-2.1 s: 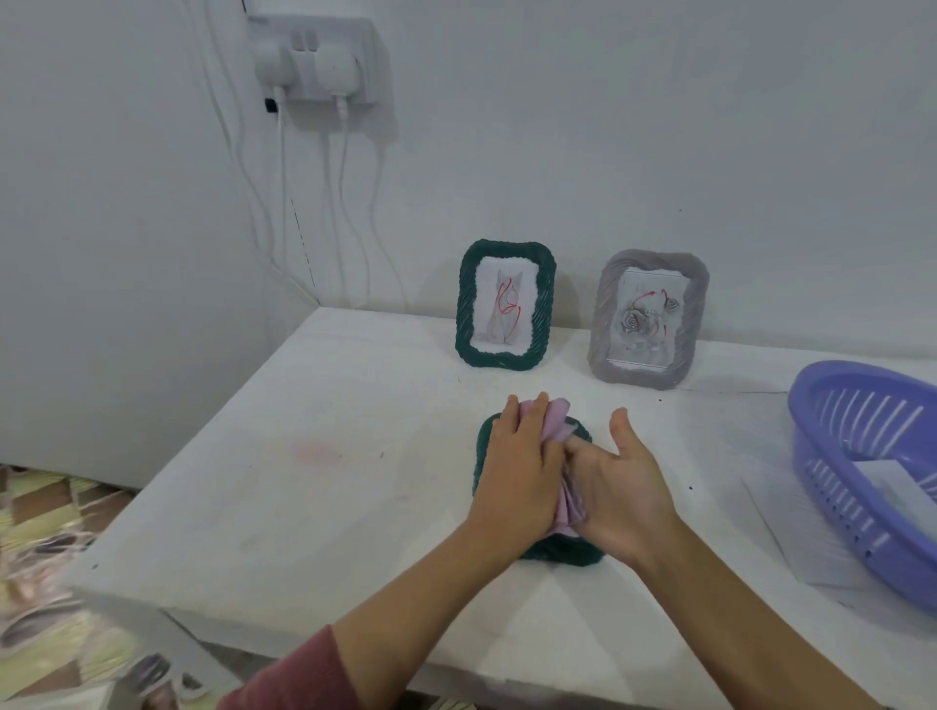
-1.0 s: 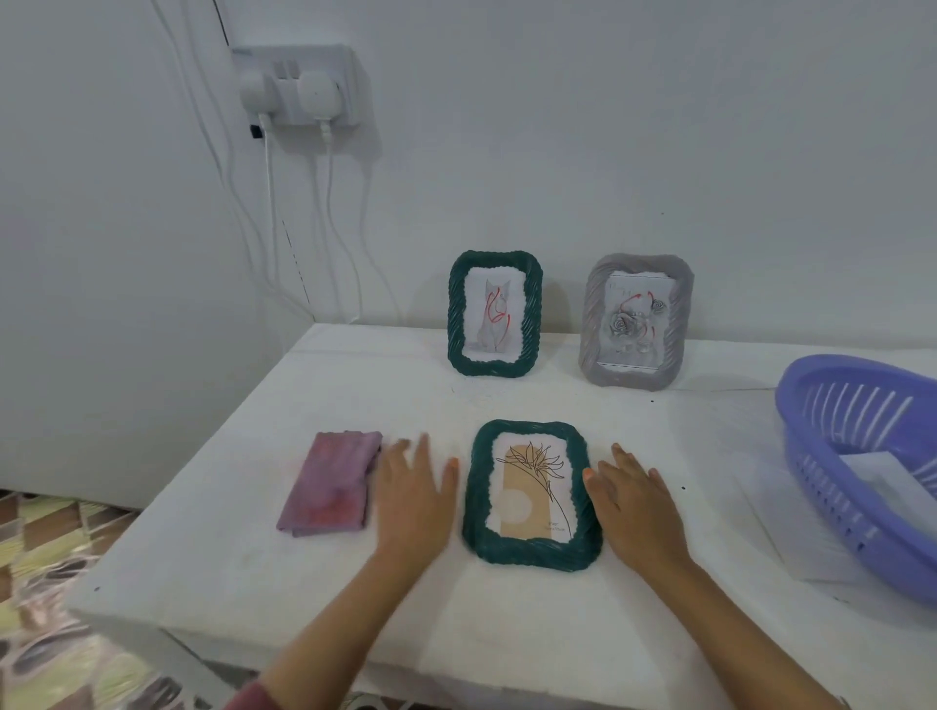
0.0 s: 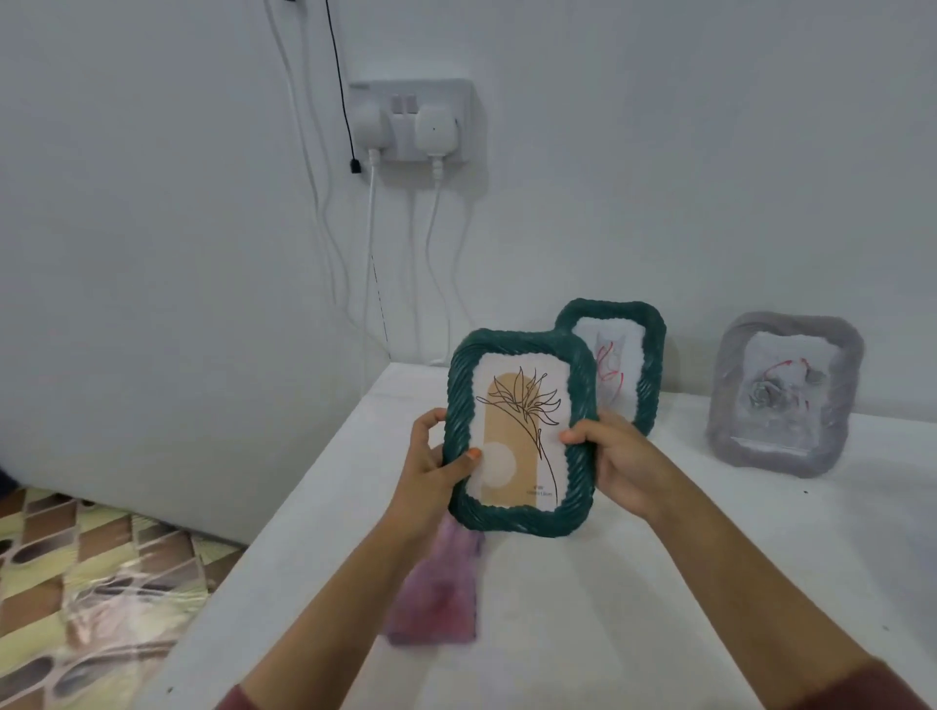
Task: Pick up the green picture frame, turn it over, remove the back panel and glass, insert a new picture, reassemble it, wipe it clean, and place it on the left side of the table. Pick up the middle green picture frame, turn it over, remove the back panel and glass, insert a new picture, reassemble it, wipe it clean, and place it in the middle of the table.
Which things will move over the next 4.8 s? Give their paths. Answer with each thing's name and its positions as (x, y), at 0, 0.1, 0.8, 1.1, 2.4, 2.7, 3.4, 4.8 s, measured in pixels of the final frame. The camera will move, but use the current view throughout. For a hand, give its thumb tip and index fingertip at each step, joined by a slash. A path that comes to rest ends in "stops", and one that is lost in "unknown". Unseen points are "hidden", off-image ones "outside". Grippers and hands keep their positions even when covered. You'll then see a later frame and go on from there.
green frame with tan flower print: (520, 432) (489, 392) (461, 361) stops
green frame with red-marked glass: (615, 366) (615, 366) (615, 366) (615, 366) (607, 377) (666, 411) (743, 619) (722, 625)
brown cardboard back panel: hidden hidden hidden hidden hidden hidden (746, 618) (718, 621)
paper print of gray figure: (615, 366) (615, 366) (615, 366) (615, 366) (607, 377) (663, 411) hidden hidden
left hand: (476, 449)/(458, 415) (449, 410)/(434, 378) (429, 378)/(419, 355) (420, 389)/(415, 365) (558, 412)/(560, 361) (610, 455)/(602, 399) (665, 551)/(660, 494) (637, 507)/(629, 510)
right hand: (556, 438)/(539, 414) (520, 404)/(510, 383) (480, 377)/(487, 357) (488, 395)/(499, 370) (652, 400)/(666, 350) (726, 430)/(732, 375) (782, 549)/(752, 540) (729, 528)/(730, 530)

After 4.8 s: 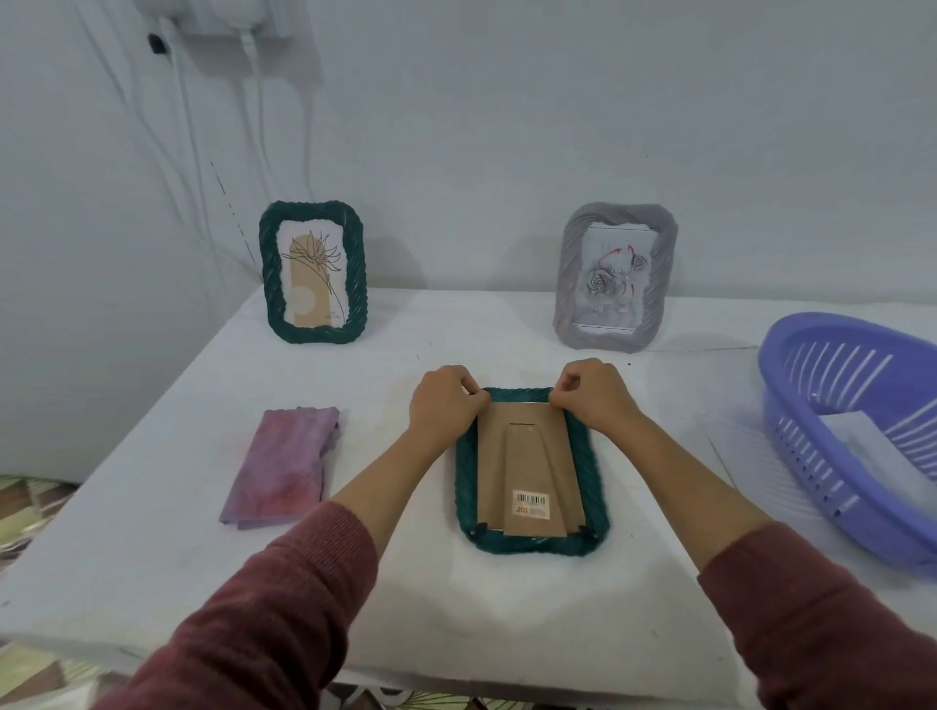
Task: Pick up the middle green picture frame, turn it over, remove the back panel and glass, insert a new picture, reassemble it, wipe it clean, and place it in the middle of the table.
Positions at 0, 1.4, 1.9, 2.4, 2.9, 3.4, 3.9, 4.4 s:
left hand: (480, 390)/(474, 394) (489, 547)/(491, 537) (471, 450)/(489, 455) (472, 455)/(476, 456) (482, 442)/(497, 439) (489, 437)/(484, 419) (493, 439)/(493, 448) (489, 446)/(486, 431)
right hand: (556, 398)/(557, 400) (572, 559)/(569, 543) (579, 452)/(573, 434) (573, 450)/(569, 434) stops

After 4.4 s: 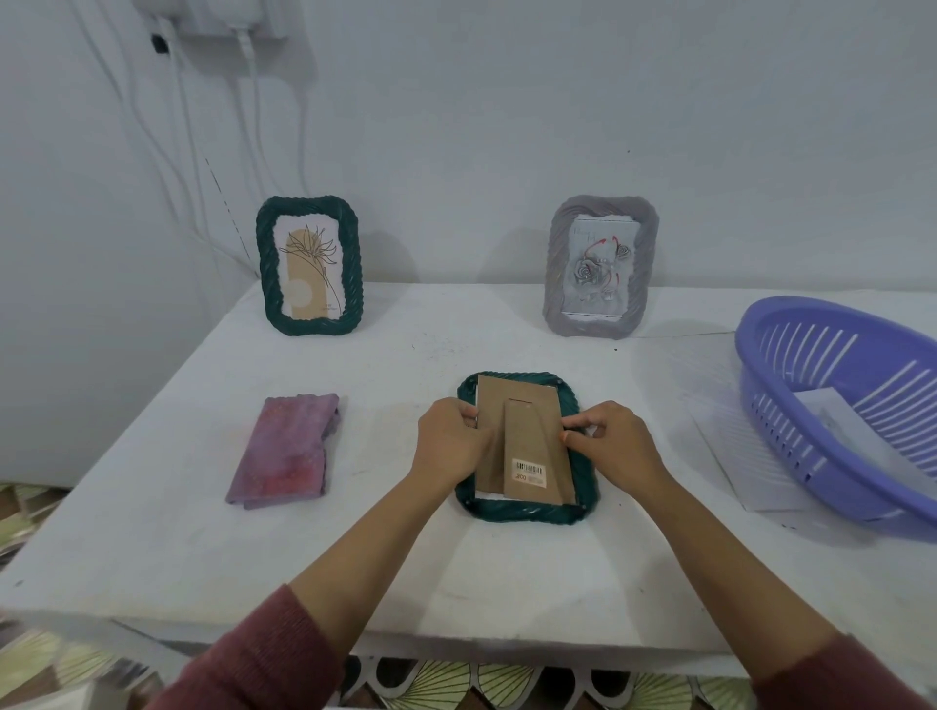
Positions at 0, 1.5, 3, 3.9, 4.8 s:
brown cardboard back panel: (523, 439) (398, 441) stops
paper print of gray figure: hidden (522, 443) (753, 439) (746, 454) (746, 454)
purple plastic basket: (848, 411) (848, 411) (924, 419) (916, 429) (928, 430)
left hand: (485, 426)/(482, 413) (485, 424)/(474, 432) (725, 427)/(710, 400) (797, 372)/(764, 348) (817, 393)/(774, 356)
right hand: (563, 427)/(560, 412) (556, 440)/(553, 414) (840, 400)/(919, 425) (847, 389)/(904, 419) (905, 459)/(920, 429)

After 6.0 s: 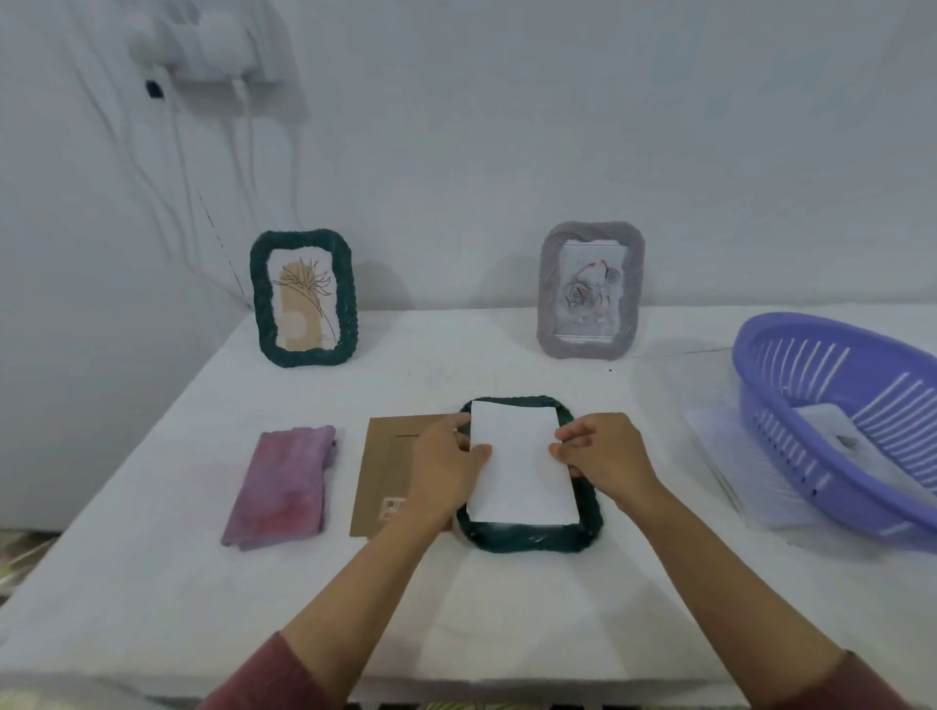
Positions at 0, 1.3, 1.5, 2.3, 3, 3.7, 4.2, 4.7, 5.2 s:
brown cardboard back panel: (398, 471) (398, 471) (398, 471) (408, 474) (398, 480) (523, 451) (528, 454) stops
white paper picture print: (521, 463) (524, 470) (524, 469) (531, 515) (531, 515) (531, 515) (531, 515) (531, 515) hidden
left hand: (488, 442)/(486, 422) (497, 485)/(486, 440) (498, 484)/(486, 439) (402, 441)/(398, 422) (408, 484)/(378, 441) (520, 445)/(481, 421) (525, 442)/(484, 423) (527, 444)/(490, 422) (531, 454)/(500, 448)
right hand: (551, 445)/(555, 438) (562, 465)/(552, 438) (559, 467)/(551, 438) (559, 469)/(550, 439) (566, 443)/(556, 422) (560, 450)/(556, 434) (559, 448)/(558, 437) (564, 447)/(561, 435) (569, 436)/(565, 437)

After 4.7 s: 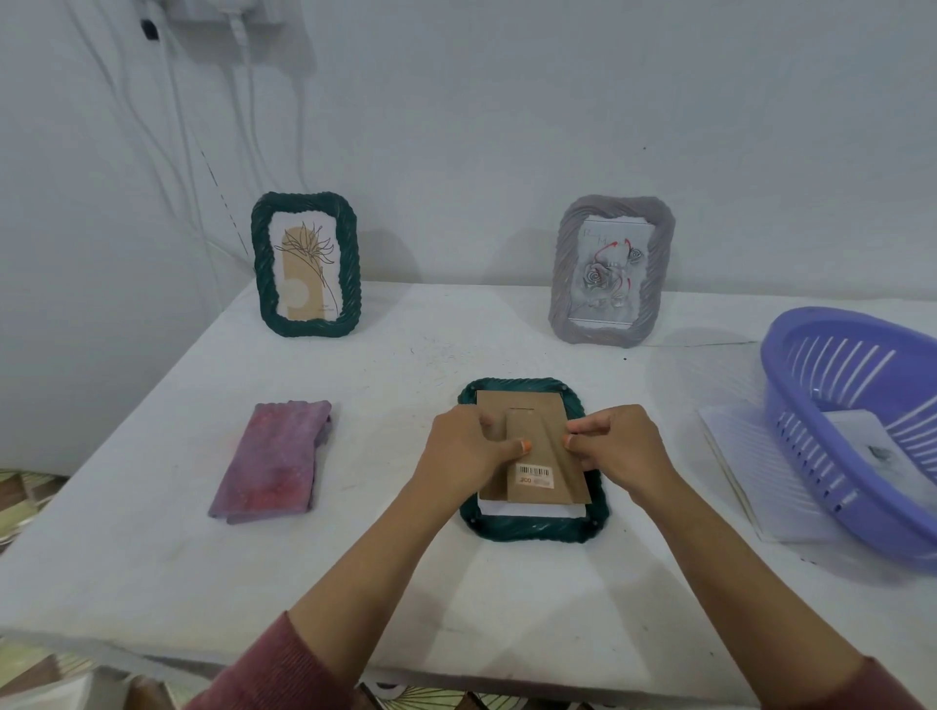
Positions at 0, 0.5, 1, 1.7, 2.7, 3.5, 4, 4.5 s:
left hand: (528, 434)/(492, 408) (532, 446)/(498, 437) (533, 452)/(503, 427) (448, 458)/(465, 462) (468, 490)/(465, 490) (489, 495)/(471, 475) (479, 524)/(487, 516) (476, 525)/(481, 510)
right hand: (568, 439)/(566, 426) (574, 427)/(570, 427) (574, 437)/(570, 431) (572, 481)/(576, 478) (564, 500)/(577, 502) (563, 501)/(573, 501) (558, 531)/(552, 502) (557, 524)/(555, 505)

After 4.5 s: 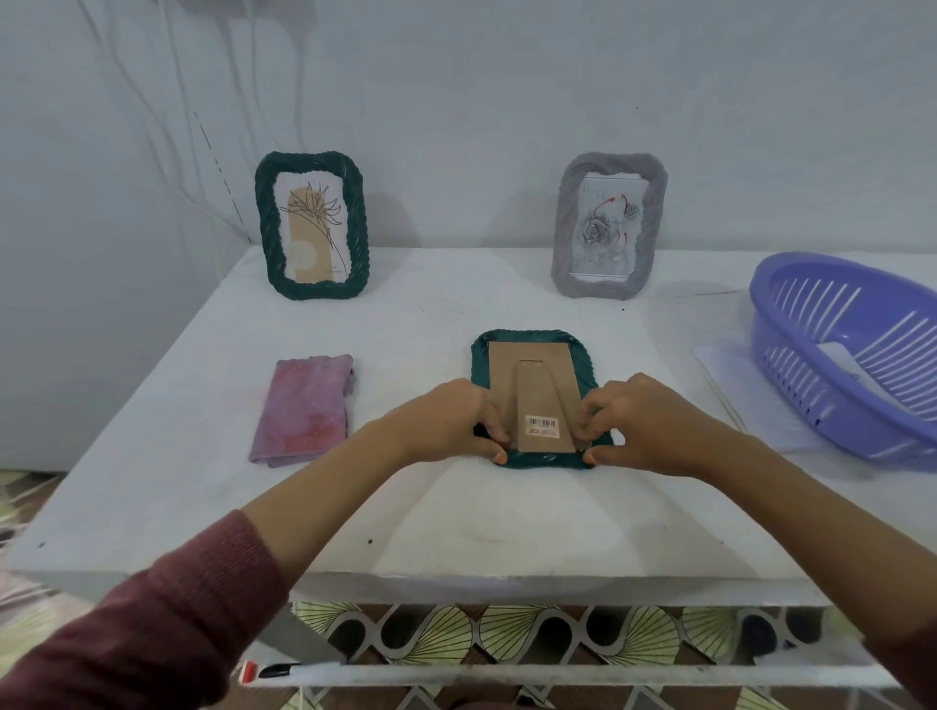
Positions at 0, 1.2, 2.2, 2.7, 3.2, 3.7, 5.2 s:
left hand: (506, 454)/(507, 443) (487, 340)/(492, 339) (490, 346)/(485, 334) (493, 346)/(487, 337) (494, 345)/(490, 333) (493, 348)/(489, 337) (467, 352)/(474, 346)
right hand: (579, 449)/(575, 435) (585, 345)/(575, 332) (567, 342)/(558, 337) (568, 342)/(560, 339) (568, 341)/(560, 340) (570, 342)/(561, 340) (584, 347)/(576, 332)

